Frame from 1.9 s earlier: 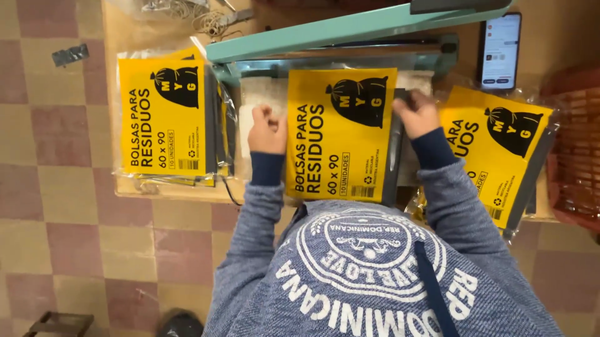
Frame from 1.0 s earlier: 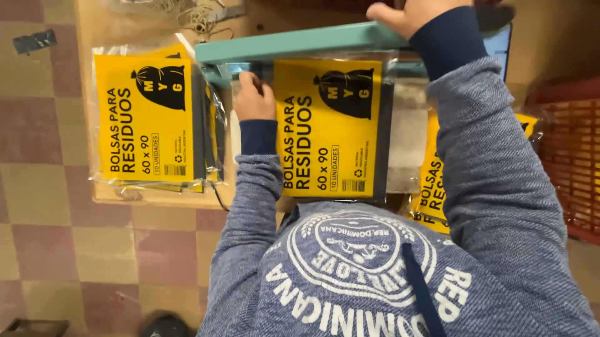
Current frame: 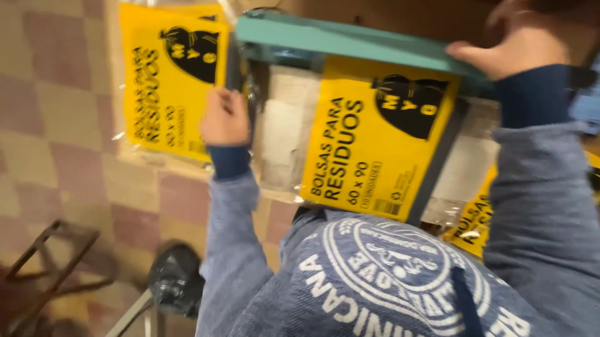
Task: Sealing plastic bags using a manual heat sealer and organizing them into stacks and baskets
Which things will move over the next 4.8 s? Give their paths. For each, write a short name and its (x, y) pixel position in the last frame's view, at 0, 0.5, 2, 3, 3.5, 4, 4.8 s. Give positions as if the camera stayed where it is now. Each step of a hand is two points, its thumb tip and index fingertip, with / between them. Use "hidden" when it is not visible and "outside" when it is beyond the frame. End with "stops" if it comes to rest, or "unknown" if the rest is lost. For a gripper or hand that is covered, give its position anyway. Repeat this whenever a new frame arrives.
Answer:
teal heat sealer arm: (398, 51) (407, 45) (470, 41) stops
yellow trash bag packet: (382, 139) (382, 139) (485, 189) (558, 210) stops
yellow trash bag packet: (178, 82) (185, 84) (392, 216) (379, 136) (384, 145) (383, 141) (378, 142)
left hand: (235, 94)/(230, 100) (118, 60)/(117, 64) (278, 240)/(269, 218) (315, 95)/(310, 102) (318, 82)/(315, 85) (320, 74)/(320, 77) (313, 82)/(309, 85)
right hand: (452, 47)/(493, 31) (457, 36)/(501, 31) (510, 189)/(525, 174) outside (451, 113)/(473, 95) (465, 92)/(493, 78) outside

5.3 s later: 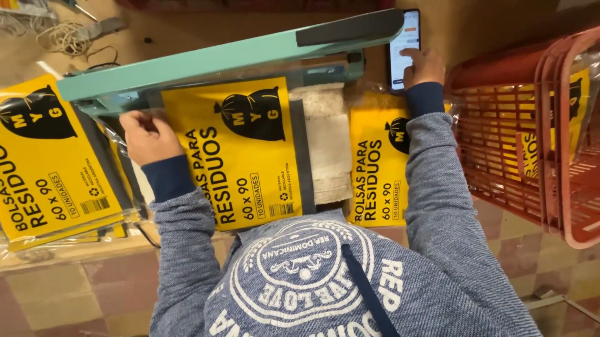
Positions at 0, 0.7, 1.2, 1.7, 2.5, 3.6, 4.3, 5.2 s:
teal heat sealer arm: (234, 56) (234, 56) (234, 56) (234, 56) (246, 46) (244, 66) (254, 61) (224, 44)
yellow trash bag packet: (239, 153) (239, 152) (256, 144) (261, 139) (265, 137) (261, 145) (261, 145) (239, 143)
yellow trash bag packet: (52, 164) (52, 164) (52, 164) (52, 164) (52, 164) (56, 156) (52, 157) outside
left hand: (151, 120)/(147, 124) (154, 117)/(150, 123) (156, 113)/(143, 108) (162, 111)/(156, 90) (167, 114)/(150, 101) outside outside outside
right hand: (417, 70)/(404, 51) (419, 50)/(407, 30) (341, 70)/(346, 67) (307, 76)/(317, 69) (248, 15)/outside (265, 51)/(287, 25) (270, 44)/(296, 22) (279, 131)/(285, 115)

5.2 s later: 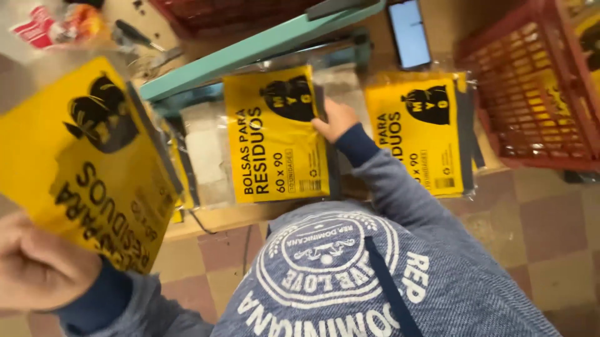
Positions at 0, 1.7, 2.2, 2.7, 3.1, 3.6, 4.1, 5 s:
teal heat sealer arm: (262, 51) (285, 39) (277, 66) (278, 66) (274, 53) (281, 27) stops
yellow trash bag packet: (279, 134) (400, 147) (400, 147) (400, 147) (400, 147) (400, 147) (400, 147) hidden
yellow trash bag packet: (94, 168) (289, 126) (280, 140) (285, 130) (285, 130) (285, 130) (293, 124) (395, 91)
yellow trash bag packet: hidden (118, 169) (118, 169) (147, 171) (128, 170) (131, 167) (95, 157) (291, 128)
left hand: (20, 228)/(54, 229) (215, 106)/(211, 106) (204, 120)/(198, 124) (69, 174)/(73, 185) (72, 170)/(68, 191) (75, 176)/(79, 177) (36, 168)/(38, 177) (226, 108)/(213, 111)
right hand: (313, 120)/(318, 106) (286, 15)/(321, 7) (305, 46)/(321, 23) (308, 38)/(322, 17) (295, 37)/(313, 16) (323, 41)/(334, 42) (329, 107)/(344, 103) (349, 72)/(355, 66)

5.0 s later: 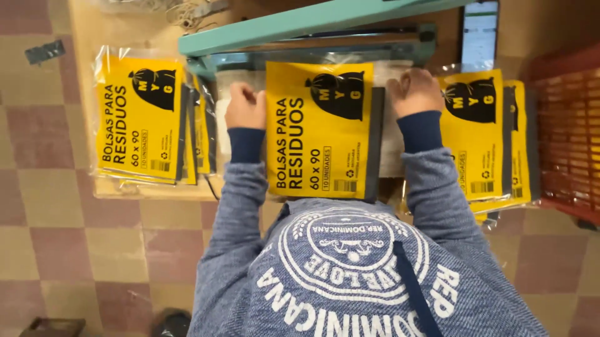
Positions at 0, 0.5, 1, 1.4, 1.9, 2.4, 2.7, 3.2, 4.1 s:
teal heat sealer arm: (333, 19) (333, 19) (340, 27) (315, 45) (312, 51) (311, 52) (310, 50) (315, 31) outside
yellow trash bag packet: (323, 129) (322, 117) (321, 118) (316, 123) (318, 122) (318, 122) (318, 122) (313, 123) (316, 135)
left hand: (262, 94)/(249, 94) (252, 75)/(247, 74) (253, 72)/(247, 71) (253, 73)/(248, 76) (266, 91)/(256, 87) (272, 93)/(257, 85) (284, 98)/(255, 86) (278, 99)/(264, 106) (241, 100)/(232, 97)
right hand: (397, 84)/(405, 80) (377, 49)/(383, 51) (351, 15)/(384, 6) (349, 39)/(376, 20) (347, 42)/(374, 28) (347, 43)/(372, 31) (346, 38)/(371, 26) (341, 36)/(356, 22) (361, 125)/(367, 123)

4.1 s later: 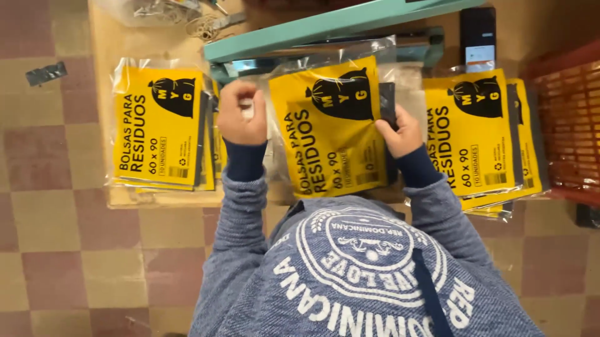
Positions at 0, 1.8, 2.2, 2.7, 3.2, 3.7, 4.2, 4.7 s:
yellow trash bag packet: (330, 129) (376, 105) (384, 133) (387, 149) (371, 151) (364, 152) (371, 155) (381, 168)
stack of yellow packets: (480, 145) (480, 145) (480, 145) (480, 145) (358, 148) (355, 150) (362, 152) (377, 163)
left hand: (262, 90)/(254, 87) (304, 78)/(308, 73) (406, 79)/(382, 68) (394, 131)/(393, 94) (349, 188)/(320, 156) (330, 180)/(311, 172) (344, 145)/(324, 149) (369, 175)/(353, 162)
right hand: (374, 118)/(380, 117) (447, 106)/(452, 97) (406, 134)/(440, 111) (402, 162)/(430, 159) (400, 157)/(425, 146) (398, 151)/(422, 138) (398, 159)/(417, 148) (398, 193)/(407, 179)

